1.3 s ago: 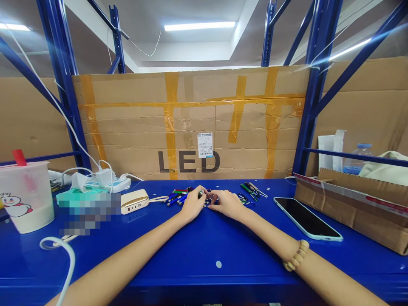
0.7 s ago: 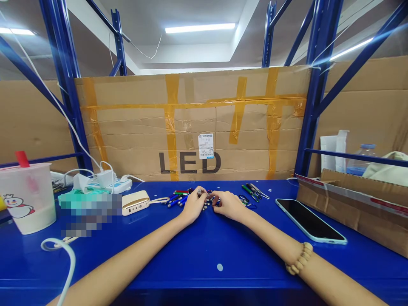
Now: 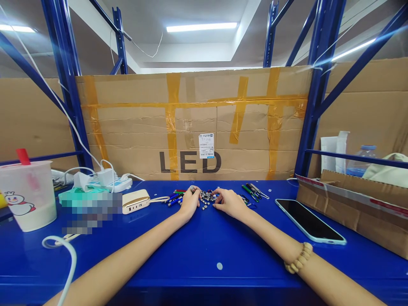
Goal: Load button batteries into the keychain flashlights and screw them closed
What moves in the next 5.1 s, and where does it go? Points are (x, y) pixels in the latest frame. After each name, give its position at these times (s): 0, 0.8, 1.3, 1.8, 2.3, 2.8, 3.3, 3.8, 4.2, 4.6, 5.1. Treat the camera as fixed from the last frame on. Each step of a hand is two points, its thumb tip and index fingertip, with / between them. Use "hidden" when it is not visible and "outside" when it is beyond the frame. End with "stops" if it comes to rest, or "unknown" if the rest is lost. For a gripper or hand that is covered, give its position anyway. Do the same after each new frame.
right hand: (217, 205)/(211, 196) (213, 207)/(210, 197) (212, 207)/(210, 201) (212, 207)/(211, 203) (214, 206)/(211, 203) (213, 206)/(210, 201) (215, 207)/(209, 201) (213, 207)/(209, 201) (213, 207)/(210, 202) (213, 207)/(211, 205) (212, 186)/(209, 186)

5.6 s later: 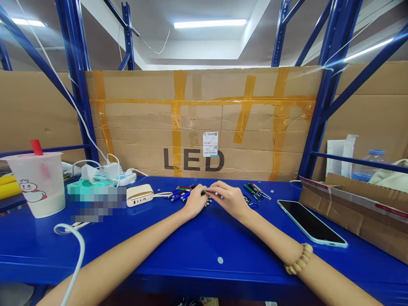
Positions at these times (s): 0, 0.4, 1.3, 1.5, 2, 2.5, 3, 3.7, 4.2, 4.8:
green keychain flashlight: (203, 193) (202, 193) (196, 188) (197, 188) (199, 189) (199, 190) (203, 194) (196, 188) stops
left hand: (206, 194)/(208, 198) (206, 192)/(206, 197) (202, 187)/(202, 194) (202, 188)/(203, 195) (204, 187)/(203, 194) (204, 187)/(204, 195) (207, 195)/(210, 199) (203, 188)/(203, 195) stops
right hand: (209, 191)/(204, 190) (209, 193)/(204, 193) (210, 199)/(204, 194) (207, 206)/(203, 203) (208, 209)/(208, 206) (210, 193)/(208, 193) (210, 191)/(207, 194) (227, 178)/(225, 176) (222, 197)/(221, 196) (223, 198)/(221, 197)

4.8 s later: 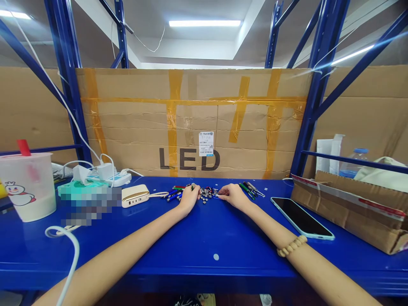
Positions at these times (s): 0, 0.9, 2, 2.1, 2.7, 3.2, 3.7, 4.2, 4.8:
green keychain flashlight: (193, 188) (193, 187) (192, 186) (193, 186) (206, 201) stops
left hand: (200, 187)/(200, 194) (200, 187)/(200, 194) (201, 185)/(201, 193) (201, 185)/(201, 193) (212, 199)/(207, 206) (207, 196)/(205, 204) (208, 201)/(205, 206) (209, 200)/(208, 201) (211, 200)/(208, 200)
right hand: (219, 197)/(217, 196) (219, 188)/(215, 187) (222, 188)/(214, 186) (222, 187)/(214, 185) (215, 188)/(211, 185) (217, 188)/(212, 183) (215, 196)/(211, 193) (215, 195)/(211, 196) (217, 196)/(213, 196)

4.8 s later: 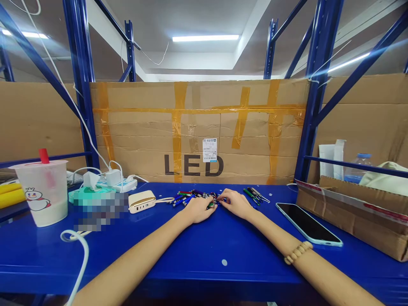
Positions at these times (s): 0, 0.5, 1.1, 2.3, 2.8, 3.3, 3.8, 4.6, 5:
left hand: (217, 206)/(213, 205) (217, 206)/(214, 205) (216, 203)/(213, 202) (212, 201)/(207, 211) (211, 209)/(209, 213) (213, 208)/(211, 213) (211, 199)/(208, 208) (209, 200)/(207, 209) (210, 202)/(206, 212)
right hand: (222, 201)/(218, 202) (223, 202)/(218, 202) (223, 201)/(218, 198) (221, 197)/(216, 195) (214, 197)/(208, 196) (215, 193)/(209, 193) (218, 190)/(214, 190) (211, 195)/(209, 196) (210, 198)/(210, 200)

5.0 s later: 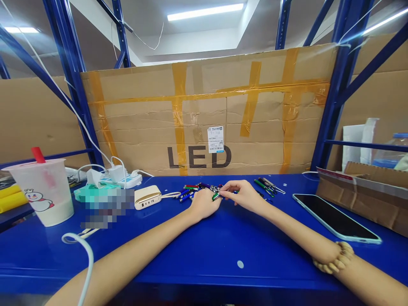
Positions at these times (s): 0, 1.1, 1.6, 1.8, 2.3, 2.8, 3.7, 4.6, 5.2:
green keychain flashlight: (215, 196) (217, 202) (220, 196) (221, 192) (221, 197) (222, 192) (205, 184) (205, 184) (208, 187)
silver flashlight end cap: (219, 193) (222, 200) (225, 196) (226, 191) (227, 196) (226, 190) (207, 180) (208, 180) (211, 182)
left hand: (218, 196)/(215, 207) (219, 202)/(216, 212) (224, 201)/(222, 197) (224, 192)/(226, 197) (224, 198)/(226, 199) (224, 193)/(228, 194) (210, 181)/(211, 184) (212, 181)/(212, 184) (216, 183)/(216, 186)
right hand: (219, 193)/(219, 195) (220, 200)/(228, 213) (226, 196)/(232, 207) (229, 191)/(231, 200) (227, 196)/(234, 209) (228, 188)/(230, 200) (238, 189)/(243, 200) (226, 199)/(221, 194) (229, 198)/(223, 195)

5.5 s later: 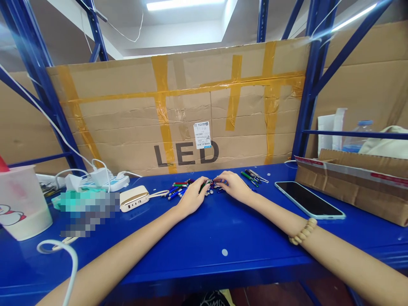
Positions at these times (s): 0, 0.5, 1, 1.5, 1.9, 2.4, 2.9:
green keychain flashlight: (204, 184) (210, 190) (208, 189) (209, 194) stops
silver flashlight end cap: (208, 181) (214, 188) (212, 186) (213, 190) stops
left hand: (209, 183)/(212, 185) (215, 191)/(217, 191) (213, 189)/(213, 191) (215, 193)/(212, 194) (213, 195)/(211, 198) stops

